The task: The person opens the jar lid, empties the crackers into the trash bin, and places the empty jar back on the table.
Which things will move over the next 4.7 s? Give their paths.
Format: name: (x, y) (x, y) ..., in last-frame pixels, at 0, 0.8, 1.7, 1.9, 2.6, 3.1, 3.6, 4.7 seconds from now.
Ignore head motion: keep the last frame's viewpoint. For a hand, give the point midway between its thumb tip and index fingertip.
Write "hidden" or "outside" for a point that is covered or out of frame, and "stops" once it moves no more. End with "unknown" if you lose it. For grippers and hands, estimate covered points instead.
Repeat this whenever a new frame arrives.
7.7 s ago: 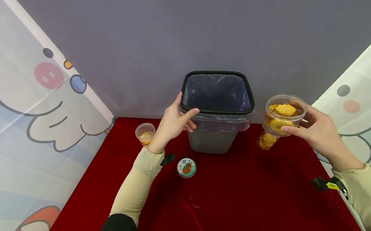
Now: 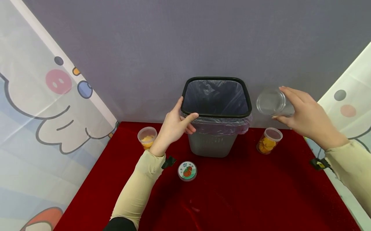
wide clear plastic jar: (275, 103) (267, 129) (247, 147) (244, 149) (243, 153) stops
right hand: (281, 105) (273, 131) (253, 148) (251, 150) (250, 155) (255, 154) (271, 148) (277, 138)

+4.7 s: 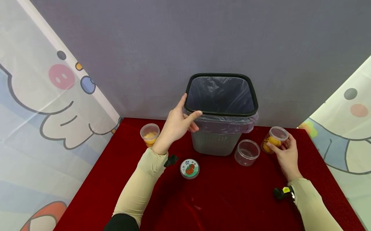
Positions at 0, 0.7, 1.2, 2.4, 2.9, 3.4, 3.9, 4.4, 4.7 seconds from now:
narrow clear jar of crackers: (275, 141) (275, 140) (277, 144) (265, 162) (252, 170) (233, 175) (225, 175) stops
translucent jar lid: (279, 133) (280, 133) (282, 137) (269, 155) (255, 164) (234, 170) (225, 170) stops
left hand: (193, 101) (193, 101) (193, 100) (193, 101) (193, 100) (193, 101) (193, 101) (190, 110) (192, 121)
right hand: (283, 137) (280, 138) (283, 142) (269, 163) (256, 171) (234, 177) (225, 178) stops

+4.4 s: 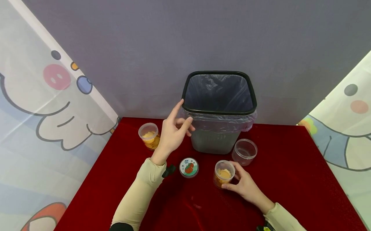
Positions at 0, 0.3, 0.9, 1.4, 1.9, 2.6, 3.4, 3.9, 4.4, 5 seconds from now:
left hand: (187, 109) (190, 120) (215, 155) (224, 170) (227, 173) (227, 174) (227, 173) (224, 172) (225, 172) (227, 174)

